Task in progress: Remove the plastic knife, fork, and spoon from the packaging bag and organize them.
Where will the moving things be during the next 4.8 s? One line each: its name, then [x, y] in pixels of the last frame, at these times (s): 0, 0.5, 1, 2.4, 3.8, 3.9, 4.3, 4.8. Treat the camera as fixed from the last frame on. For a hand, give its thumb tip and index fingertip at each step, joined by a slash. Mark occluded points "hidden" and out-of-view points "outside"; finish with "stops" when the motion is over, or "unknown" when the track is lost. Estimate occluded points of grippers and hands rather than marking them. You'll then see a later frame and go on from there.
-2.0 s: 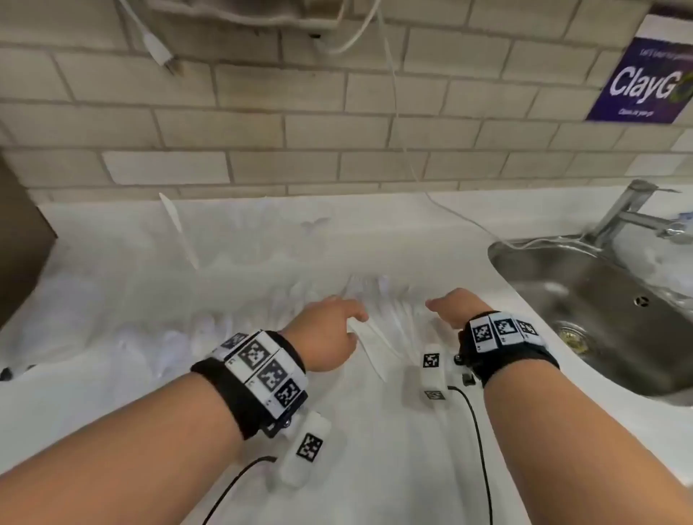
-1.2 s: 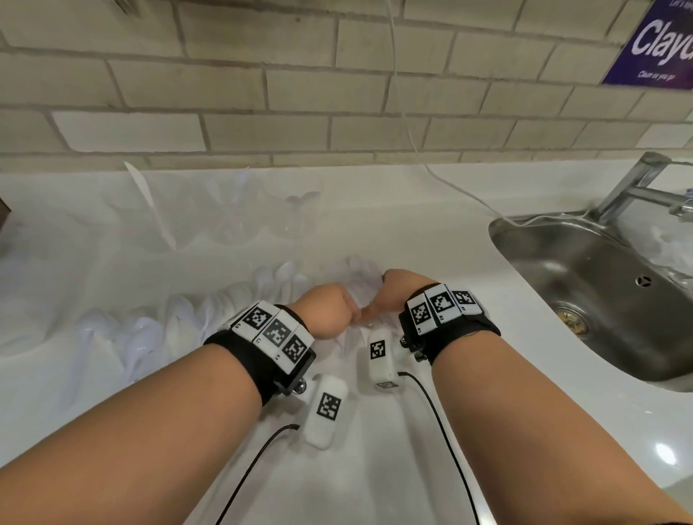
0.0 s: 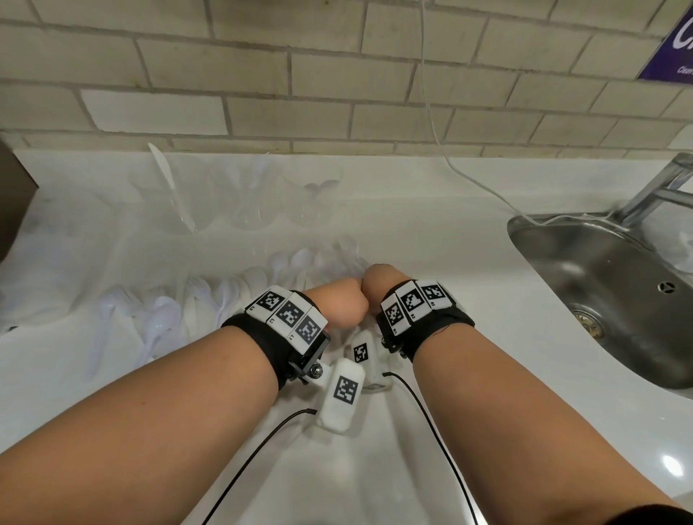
bunch of white plastic cutlery: [352, 265] [354, 253] [297, 253] [143, 191] [76, 226] [100, 225] [124, 233] [127, 237]
left hand: [358, 302]/[361, 304] [343, 289]/[373, 279] [281, 205]/[297, 186] [154, 247]/[191, 229] [144, 242]/[134, 248] [151, 243]/[142, 242] [168, 257]/[141, 243] [169, 259]/[143, 245]
right hand: [368, 296]/[371, 299] [368, 290]/[369, 283] [309, 300]/[298, 286] [124, 237]/[130, 216] [107, 179]/[127, 188] [78, 178]/[102, 182] [102, 177]/[119, 193] [102, 177]/[157, 206]

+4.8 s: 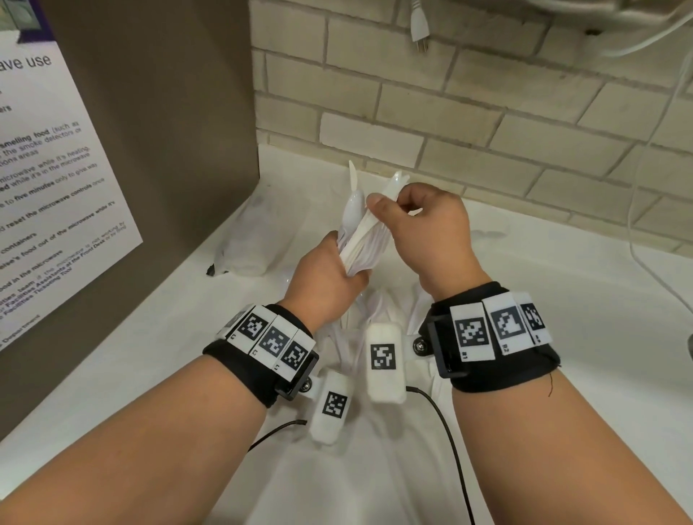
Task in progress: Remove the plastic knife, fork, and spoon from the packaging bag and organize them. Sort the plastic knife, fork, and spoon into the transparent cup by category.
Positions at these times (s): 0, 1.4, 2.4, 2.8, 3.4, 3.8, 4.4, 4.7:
bunch of white plastic cutlery: [360, 238] [351, 253] [350, 264] [356, 266] [332, 262] [283, 236] stops
bunch of white plastic knives: [376, 213] [407, 191] [385, 214] [406, 194] [487, 150] [421, 98] [372, 159] [353, 188]
white plastic spoon: hidden hidden hidden hidden [335, 246] [279, 219] stops
left hand: [368, 263]/[353, 245] [368, 268]/[380, 259] [372, 273]/[377, 291] [367, 283]/[366, 296] [348, 274]/[348, 282] [300, 234]/[314, 236] [293, 230]/[306, 230] [296, 231]/[308, 230]
right hand: [371, 191]/[392, 221] [358, 204]/[377, 192] [367, 234]/[372, 223] [387, 213]/[395, 212] [456, 152]/[452, 157] [398, 92]/[399, 86] [346, 155]/[359, 146] [357, 147]/[376, 135]

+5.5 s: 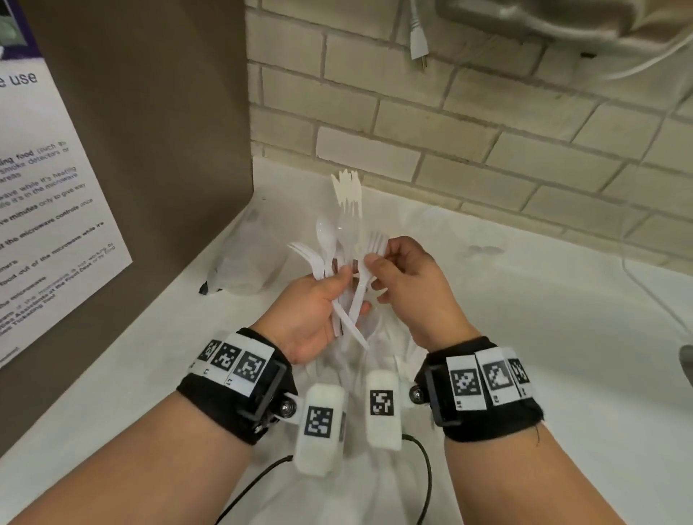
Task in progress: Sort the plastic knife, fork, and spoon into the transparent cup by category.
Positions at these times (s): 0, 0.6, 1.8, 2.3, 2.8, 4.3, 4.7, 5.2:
bunch of white plastic cutlery: [336, 276] [349, 285] [339, 288] [346, 283] hidden hidden hidden hidden
bunch of white plastic forks: [368, 271] [420, 253] [412, 265] [390, 264] [434, 253] [408, 227] stops
white plastic spoon: [328, 254] [348, 265] [342, 275] [345, 277] [341, 288] [377, 278] [445, 287] [518, 201]
left hand: [352, 266]/[372, 269] [369, 289]/[388, 296] [361, 293]/[378, 305] [377, 298]/[358, 292] [346, 286]/[359, 298] [380, 279]/[393, 290] [446, 302]/[444, 310] [395, 325]/[391, 302]
right hand: [369, 255]/[374, 258] [383, 252]/[388, 230] [403, 247]/[398, 250] [364, 271]/[371, 273] [428, 246]/[425, 235] [427, 163]/[433, 156] [434, 270]/[439, 262] [540, 181]/[540, 164]

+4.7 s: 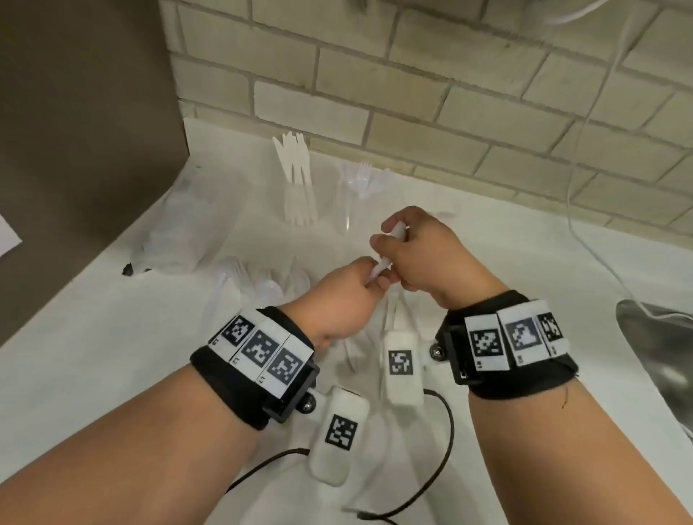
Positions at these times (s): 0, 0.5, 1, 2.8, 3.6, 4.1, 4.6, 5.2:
white plastic spoon: [388, 254] [464, 160] [415, 192] hidden hidden hidden hidden hidden
bunch of white plastic cutlery: [362, 315] [362, 315] [362, 315] [331, 319] [346, 282] [380, 240] [402, 161] [394, 160]
left hand: [387, 270]/[388, 279] [339, 298]/[337, 273] [331, 336]/[322, 300] [323, 314]/[339, 295] [335, 309]/[349, 303] [335, 277]/[344, 270] [339, 260]/[365, 297] [339, 256]/[361, 276]
right hand: [375, 236]/[381, 228] [486, 138]/[487, 120] [441, 178]/[457, 151] [339, 327]/[356, 314] [340, 290]/[345, 290] [368, 261]/[370, 246] [378, 201]/[382, 174] [354, 189]/[380, 168]

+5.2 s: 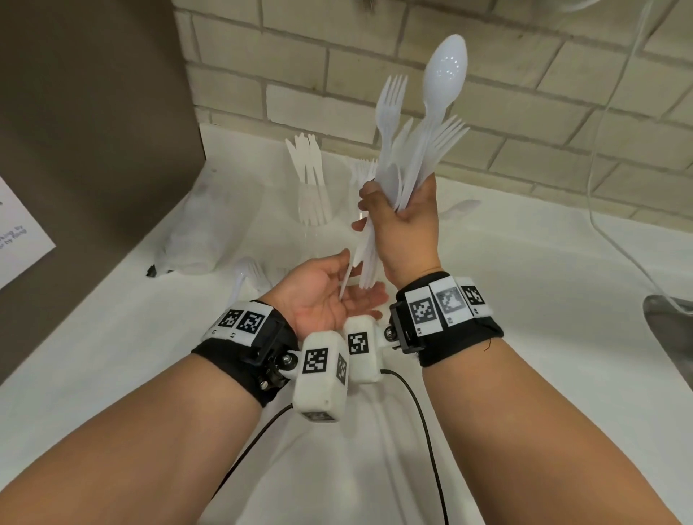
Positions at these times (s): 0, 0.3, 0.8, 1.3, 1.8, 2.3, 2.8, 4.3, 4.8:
bunch of white plastic cutlery: [406, 157] [397, 164] [378, 190] [373, 202] [372, 222] [351, 220] [314, 210] [311, 221] [311, 226]
few white plastic knives: hidden hidden hidden hidden hidden hidden hidden [327, 169] [371, 122]
left hand: [353, 255]/[376, 274] [350, 250]/[371, 262] [350, 247]/[371, 244] [340, 248]/[358, 238] [378, 226]/[360, 235] [382, 247]/[377, 246] [343, 225]/[341, 236] [342, 233]/[338, 235] [344, 244]/[335, 243]
right hand: [367, 187]/[392, 165] [354, 198]/[381, 174] [337, 222]/[361, 204] [334, 236]/[339, 223] [336, 255]/[335, 246] [321, 295]/[309, 275] [353, 168]/[351, 146] [310, 185]/[318, 194] [358, 127]/[352, 130]

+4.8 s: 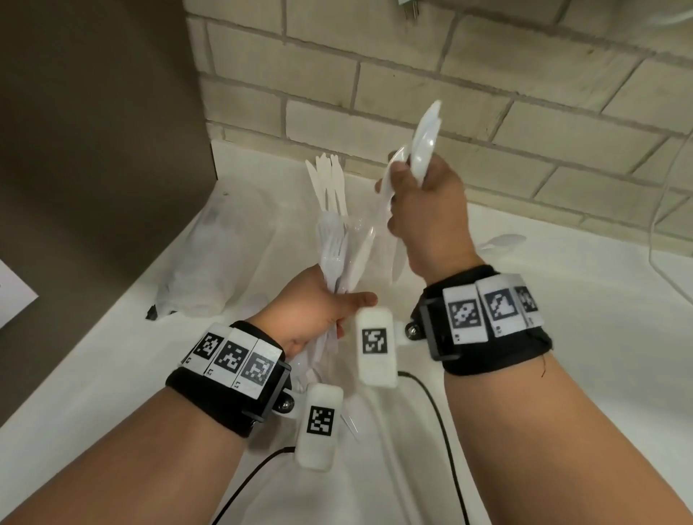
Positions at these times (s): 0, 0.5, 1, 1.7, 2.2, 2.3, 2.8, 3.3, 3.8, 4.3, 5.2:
bunch of white plastic cutlery: [336, 271] [286, 254] [296, 254] [325, 252] [335, 260] [340, 262] [350, 260] [346, 263] [329, 268] [336, 272] [355, 274]
few white plastic knives: [417, 157] [383, 107] [334, 183] hidden hidden hidden hidden hidden hidden hidden hidden
bunch of white plastic forks: hidden hidden hidden [375, 242] [371, 224] [376, 221] [456, 177] [422, 212] [412, 218] [396, 220] [416, 207]
left hand: [375, 294]/[363, 290] [318, 255]/[315, 266] [325, 260]/[322, 277] [368, 264]/[370, 273] [364, 271]/[356, 297] [367, 278]/[360, 296] [359, 284]/[375, 279] [358, 263]/[365, 272] [336, 264]/[350, 260] [342, 276]/[357, 281] [368, 285]/[379, 294]
right hand: [398, 160]/[391, 164] [377, 109]/[373, 92] [355, 157]/[364, 137] [361, 236]/[352, 227] [332, 246]/[330, 220] [332, 239]/[339, 231] [424, 161]/[436, 148] [379, 224]/[387, 229] [386, 236]/[382, 217] [365, 245]/[355, 220] [378, 213]/[380, 208]

